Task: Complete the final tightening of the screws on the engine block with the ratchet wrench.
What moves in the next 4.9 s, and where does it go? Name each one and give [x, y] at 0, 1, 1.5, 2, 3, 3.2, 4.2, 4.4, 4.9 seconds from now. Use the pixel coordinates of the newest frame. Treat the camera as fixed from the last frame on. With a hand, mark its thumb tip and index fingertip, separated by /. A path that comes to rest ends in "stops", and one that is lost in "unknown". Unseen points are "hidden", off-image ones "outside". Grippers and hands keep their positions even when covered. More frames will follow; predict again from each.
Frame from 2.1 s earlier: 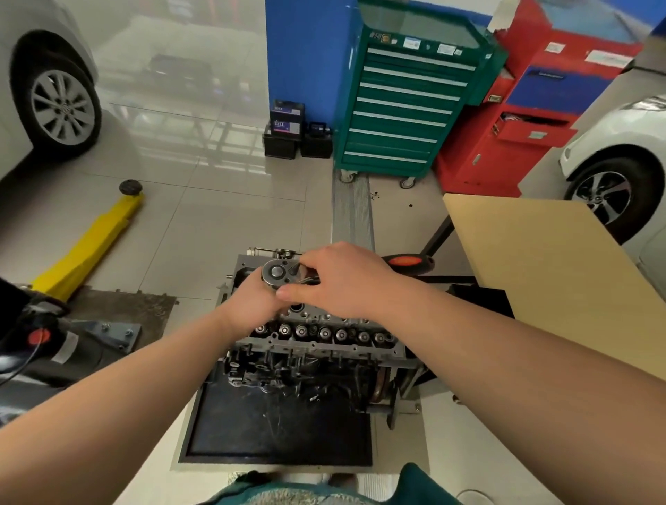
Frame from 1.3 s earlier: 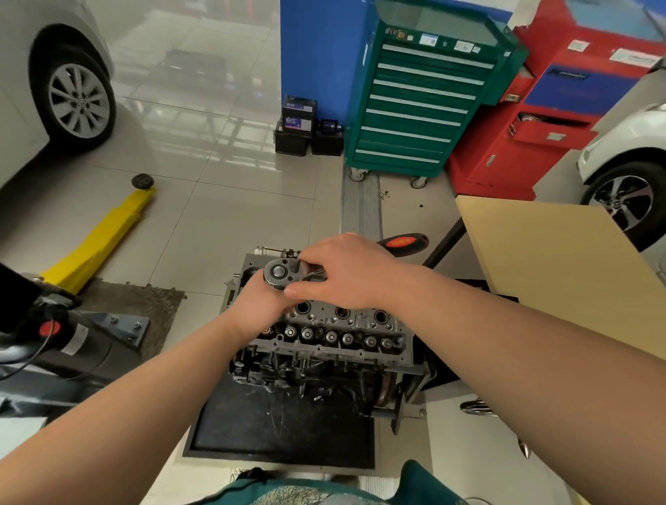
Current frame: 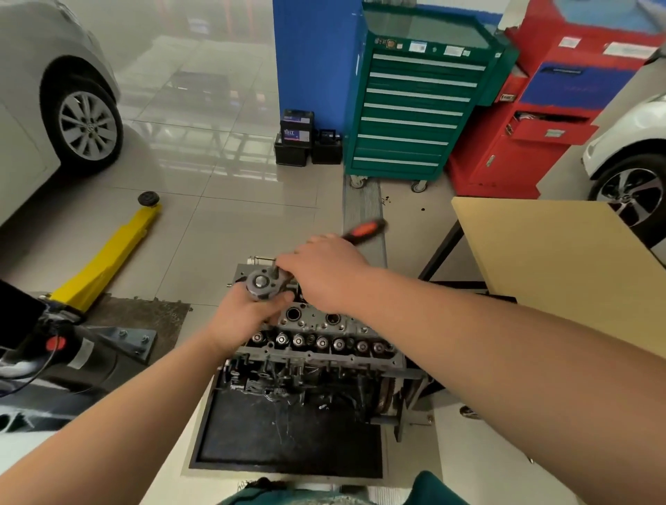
ratchet wrench with black and orange handle: [315, 255] [316, 258] [311, 254] [311, 252] [333, 306] [325, 271] [326, 280] [323, 265] [278, 263]
left hand: [291, 296]/[280, 308] [283, 297]/[294, 289] [288, 296]/[296, 284] [292, 290]/[299, 279] [275, 300]/[279, 305] [285, 296]/[286, 298] [271, 325]/[280, 318] [266, 319]/[275, 312] [223, 312]/[219, 315]
right hand: [302, 276]/[286, 271] [294, 274]/[293, 278] [287, 278]/[283, 278] [297, 275]/[291, 277] [262, 300]/[300, 298] [281, 290]/[295, 288] [245, 300]/[292, 295] [237, 287]/[288, 280] [191, 281]/[251, 279]

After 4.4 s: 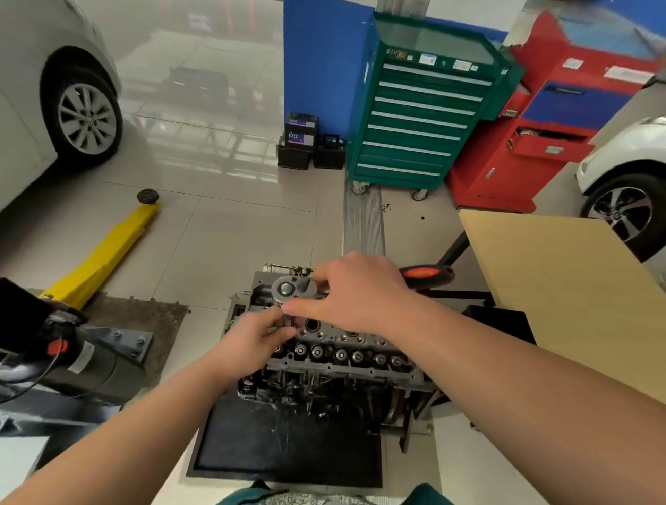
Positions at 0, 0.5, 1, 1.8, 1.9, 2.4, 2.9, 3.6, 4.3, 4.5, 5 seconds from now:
ratchet wrench with black and orange handle: [362, 282] [317, 278] [306, 273] [304, 268] [305, 268] [288, 261] [304, 296] [287, 255] [296, 263] stops
left hand: [290, 331]/[299, 324] [248, 323]/[242, 326] [250, 335]/[248, 340] [246, 323]/[244, 321] [246, 323]/[241, 323] [245, 329]/[250, 317] [263, 306]/[268, 294] [277, 299]/[247, 315] [273, 298]/[256, 314] [273, 304]/[257, 312] [267, 303]/[267, 307]
right hand: [279, 303]/[322, 294] [232, 295]/[285, 293] [229, 300]/[277, 296] [234, 290]/[284, 289] [234, 289]/[283, 288] [235, 300]/[263, 288] [291, 298]/[284, 300] [240, 312]/[268, 276] [248, 309]/[274, 283] [245, 305]/[269, 277] [239, 307]/[271, 286]

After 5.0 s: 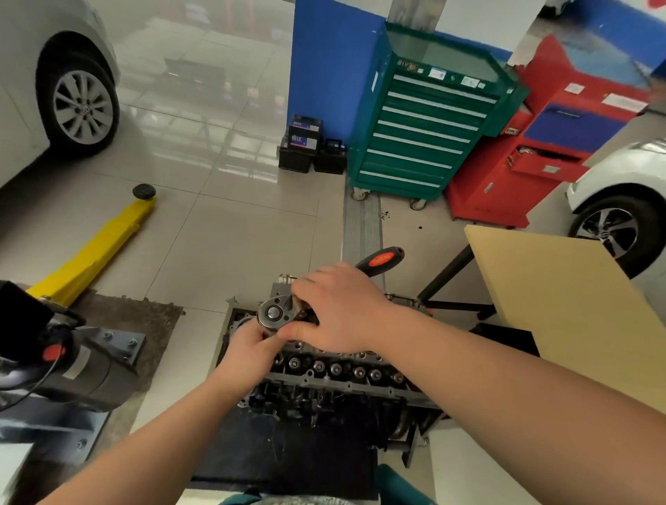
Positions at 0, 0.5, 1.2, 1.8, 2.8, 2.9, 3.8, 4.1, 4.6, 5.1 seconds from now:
ratchet wrench with black and orange handle: [332, 285] [328, 270] [481, 402] [467, 417] outside outside outside outside outside outside
chrome extension bar: hidden hidden [391, 340] [463, 336] outside outside [648, 503] outside outside outside
long socket bit: hidden hidden hidden hidden [444, 379] [485, 382] [615, 485] outside outside outside
left hand: [297, 321]/[293, 323] [281, 324]/[289, 326] [392, 349]/[368, 361] [456, 370]/[477, 332] [453, 366]/[462, 361] [490, 368]/[501, 359] outside/[645, 483] outside outside outside
right hand: [276, 328]/[305, 305] [261, 309]/[265, 294] [435, 315]/[410, 321] [466, 333]/[451, 333] outside outside outside outside outside/[619, 485] outside

